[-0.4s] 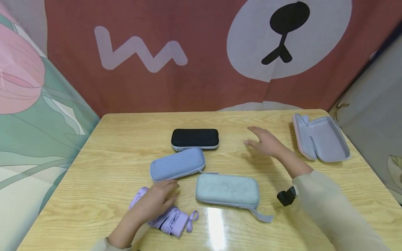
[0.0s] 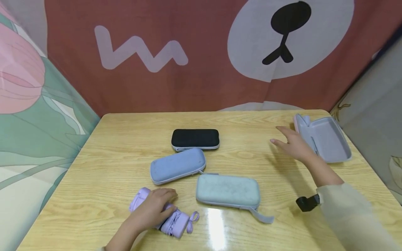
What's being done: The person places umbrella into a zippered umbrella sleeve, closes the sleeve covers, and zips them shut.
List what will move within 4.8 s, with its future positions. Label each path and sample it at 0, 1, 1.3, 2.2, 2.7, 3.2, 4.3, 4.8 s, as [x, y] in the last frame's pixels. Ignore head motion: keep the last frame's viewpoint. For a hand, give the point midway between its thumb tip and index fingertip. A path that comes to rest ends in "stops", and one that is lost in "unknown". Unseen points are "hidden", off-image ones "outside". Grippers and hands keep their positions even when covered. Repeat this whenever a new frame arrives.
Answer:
folded purple umbrella: [160, 213] [160, 213] [160, 212] [160, 212] [160, 212] [160, 213] [177, 184] [201, 170]
pink zippered case with gray lining: [322, 139] [322, 139] [320, 138] [317, 138] [316, 138] [305, 136] [279, 139] [273, 141]
left hand: [178, 202] [168, 212] [166, 215] [164, 213] [162, 210] [163, 216] [180, 186] [205, 172]
right hand: [276, 132] [325, 141] [337, 143] unknown

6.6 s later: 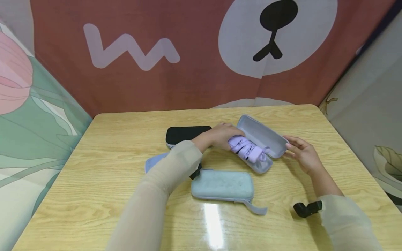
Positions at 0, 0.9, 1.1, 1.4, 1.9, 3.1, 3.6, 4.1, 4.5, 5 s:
folded purple umbrella: [242, 146] [246, 151] [246, 151] [247, 152] [247, 153] [246, 151] stops
pink zippered case with gray lining: [256, 143] [255, 143] [254, 143] [254, 143] [253, 144] [249, 142] stops
left hand: [240, 143] [246, 148] [247, 148] [248, 149] [249, 150] [248, 149] [242, 138] [231, 122] [232, 116] [231, 122]
right hand: [287, 141] [287, 139] [286, 140] [285, 140] [284, 140] [279, 138] [278, 140] [277, 140] [278, 138] [275, 140]

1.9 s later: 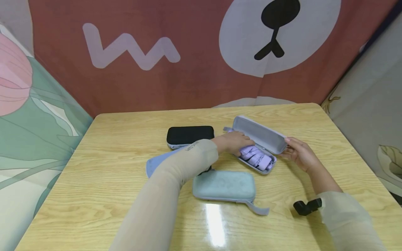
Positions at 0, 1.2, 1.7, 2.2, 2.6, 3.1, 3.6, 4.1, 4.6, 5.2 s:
pink zippered case with gray lining: [254, 144] [251, 142] [250, 142] [250, 143] [250, 143] [248, 144] stops
left hand: [250, 150] [249, 149] [243, 138] [233, 122] [233, 116] [232, 121] [230, 129] [231, 129] [231, 128] [229, 133]
right hand: [286, 140] [281, 138] [280, 140] [279, 139] [280, 138] [277, 140] [273, 144] [271, 146] [274, 142] [271, 144]

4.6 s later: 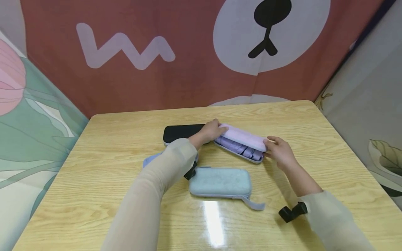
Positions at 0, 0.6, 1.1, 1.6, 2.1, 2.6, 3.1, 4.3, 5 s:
left hand: [226, 126] [225, 131] [225, 131] [233, 136] [237, 138] [239, 140] [239, 139] [241, 136] [241, 136]
right hand: [269, 139] [265, 141] [261, 142] [253, 136] [255, 137] [259, 140] [264, 139] [272, 139] [272, 147]

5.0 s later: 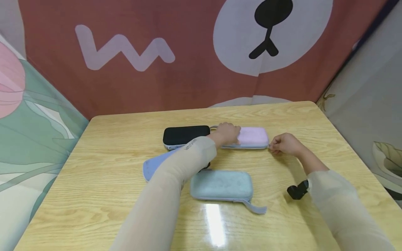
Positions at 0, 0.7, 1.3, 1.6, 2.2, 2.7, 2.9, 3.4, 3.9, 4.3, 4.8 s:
pink zippered case with gray lining: [244, 138] [242, 137] [242, 138] [241, 138] [240, 138] [239, 137] [238, 136] [237, 134] [236, 132] [237, 135] [244, 146]
left hand: [242, 137] [239, 138] [231, 146] [238, 145] [240, 146] [241, 145] [242, 144] [242, 141] [246, 143] stops
right hand: [273, 148] [269, 147] [264, 135] [262, 132] [260, 135] [256, 139] [255, 142] [253, 148] [254, 151] [261, 149] [269, 146]

